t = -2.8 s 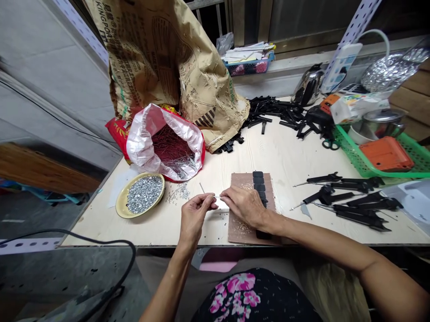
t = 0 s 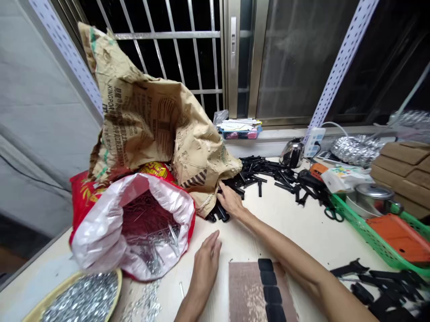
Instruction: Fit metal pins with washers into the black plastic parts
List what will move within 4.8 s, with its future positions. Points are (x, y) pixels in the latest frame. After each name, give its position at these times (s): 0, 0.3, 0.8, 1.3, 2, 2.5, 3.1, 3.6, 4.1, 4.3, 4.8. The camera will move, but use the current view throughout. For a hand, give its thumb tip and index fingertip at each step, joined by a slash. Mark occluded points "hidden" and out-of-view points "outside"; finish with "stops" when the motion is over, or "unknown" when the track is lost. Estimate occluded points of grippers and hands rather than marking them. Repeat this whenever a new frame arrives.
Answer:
bunch of black plastic parts: hidden hidden (224, 210) (232, 220) (235, 228) (223, 245) (210, 240) (217, 260) (207, 271) (201, 278) (179, 314)
left hand: (219, 242)/(221, 231) (216, 206)/(212, 196) (216, 210)/(212, 201) (229, 220)/(230, 210) (234, 218)/(233, 216) (235, 235)/(233, 231) (222, 233)/(217, 229) (230, 259)/(224, 251) unknown
right hand: (220, 194)/(218, 182) (215, 180)/(214, 172) (230, 197)/(229, 187) (244, 202)/(245, 201) (245, 223)/(247, 219) (247, 241)/(244, 226) (226, 211)/(231, 209) (230, 229)/(230, 237) (238, 226)/(234, 224) (243, 220)/(240, 217) (211, 317)/(200, 306)

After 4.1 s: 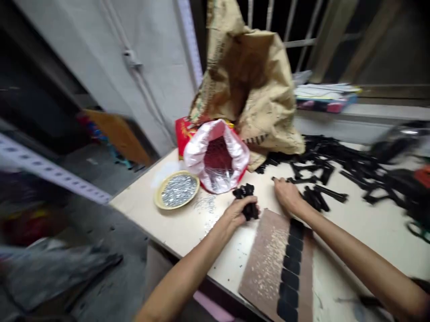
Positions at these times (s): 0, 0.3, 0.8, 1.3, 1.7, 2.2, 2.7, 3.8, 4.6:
bunch of black plastic parts: (250, 199) (245, 200) (231, 207) (199, 204) (199, 207) (209, 209) (203, 202) (199, 200) (196, 199)
right hand: (282, 187)/(277, 185) (290, 182)/(288, 179) (250, 219)/(243, 211) (224, 174)/(223, 171) (224, 172)/(223, 162) (216, 189)/(216, 182) (233, 204)/(233, 206) (222, 179)/(226, 178) (230, 177)/(228, 176)

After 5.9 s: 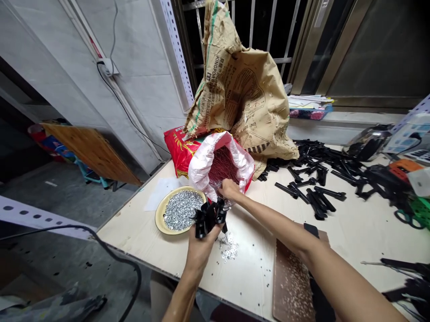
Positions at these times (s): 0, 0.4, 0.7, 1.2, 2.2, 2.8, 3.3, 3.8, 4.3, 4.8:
bunch of black plastic parts: (211, 216) (216, 214) (228, 214) (227, 214) (222, 216) (221, 213) (219, 211) (229, 209) (231, 209) (236, 210)
small bunch of metal pins: hidden (230, 171) (227, 190) (228, 197) hidden hidden hidden hidden hidden hidden
small bunch of metal pins: hidden hidden hidden hidden hidden hidden (225, 181) (224, 197) (228, 181) (228, 192)
left hand: (221, 220)/(215, 208) (225, 220)/(222, 216) (236, 221)/(232, 225) (232, 222)/(229, 227) (227, 225)/(222, 231) (230, 221)/(227, 224) (229, 218)/(227, 214) (238, 218)/(233, 214) (237, 218)/(233, 222) (236, 218)/(236, 216)
right hand: (221, 191)/(221, 192) (228, 172)/(228, 160) (228, 191)/(227, 176) (230, 197)/(227, 196) (216, 189)/(218, 188) (218, 188)/(223, 188) (226, 174)/(225, 167) (228, 200)/(224, 193) (230, 175)/(225, 177) (241, 198)/(232, 198)

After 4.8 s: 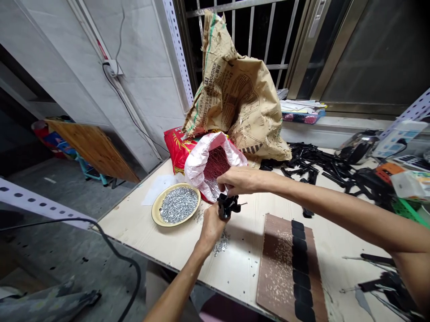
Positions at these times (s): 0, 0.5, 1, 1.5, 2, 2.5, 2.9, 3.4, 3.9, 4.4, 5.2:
bunch of black plastic parts: (228, 206) (220, 197) (235, 182) (236, 185) (231, 187) (228, 188) (235, 185) (234, 174) (239, 176) (246, 179) (282, 190)
left hand: (227, 213)/(227, 210) (231, 205)/(228, 204) (246, 190)/(239, 188) (243, 190)/(239, 190) (235, 182)/(237, 181) (242, 187)/(235, 183) (244, 188)/(232, 180) (251, 184)/(241, 176) (258, 178)/(249, 169) (263, 184)/(256, 178) (282, 203)/(283, 179)
right hand: (231, 193)/(223, 193) (238, 178)/(229, 160) (241, 183)/(234, 180) (236, 186)/(238, 179) (236, 193)/(234, 180) (234, 214)/(231, 182) (264, 195)/(262, 179) (283, 193)/(279, 189) (290, 191)/(284, 187) (284, 181)/(282, 170) (318, 182)/(316, 168)

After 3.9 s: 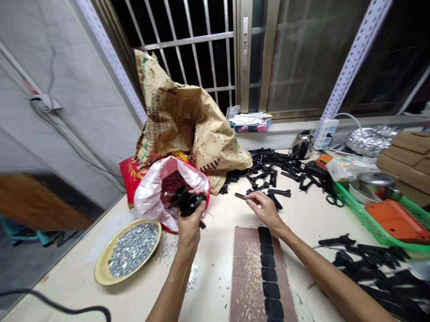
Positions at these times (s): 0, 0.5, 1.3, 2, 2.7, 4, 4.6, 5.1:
bunch of black plastic parts: (189, 203) (201, 203) (248, 200) stops
black plastic part with metal pin: hidden hidden hidden (252, 228) (243, 243) (242, 255) (252, 252) (257, 255)
left hand: (208, 200)/(201, 192) (218, 204)/(212, 198) (251, 213)/(247, 189) (249, 263)/(266, 244) (201, 266)/(204, 267) (222, 251)/(224, 249) (229, 249)/(229, 246) (235, 249)/(235, 247)
right hand: (248, 202)/(245, 199) (250, 190)/(247, 180) (271, 188)/(268, 175) (247, 223)/(242, 219) (236, 244)/(231, 241) (237, 258)/(228, 251) (242, 252)/(238, 252) (243, 251)/(246, 253)

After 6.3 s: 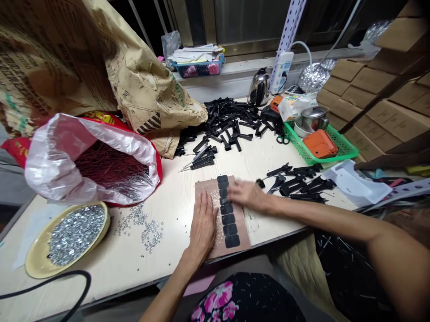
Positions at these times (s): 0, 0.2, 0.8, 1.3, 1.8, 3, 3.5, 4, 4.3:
black plastic part with metal pin: (242, 191) (243, 220) (240, 198) (243, 210) hidden hidden hidden hidden hidden
black plastic part with metal pin: hidden hidden hidden hidden hidden (209, 179) (249, 194) (252, 200) (250, 201)
left hand: (217, 209)/(212, 193) (216, 210)/(212, 193) (215, 210)/(211, 194) (214, 210)/(211, 195) (211, 211)/(210, 195) (167, 223)/(167, 222) (220, 237)/(226, 227) unknown
right hand: (233, 197)/(232, 201) (232, 201)/(232, 208) (231, 198)/(235, 201) (235, 211)/(236, 214) (237, 175)/(238, 175) (204, 180)/(195, 179) (246, 196)/(234, 189) (249, 202)/(238, 193) (248, 203)/(237, 193)

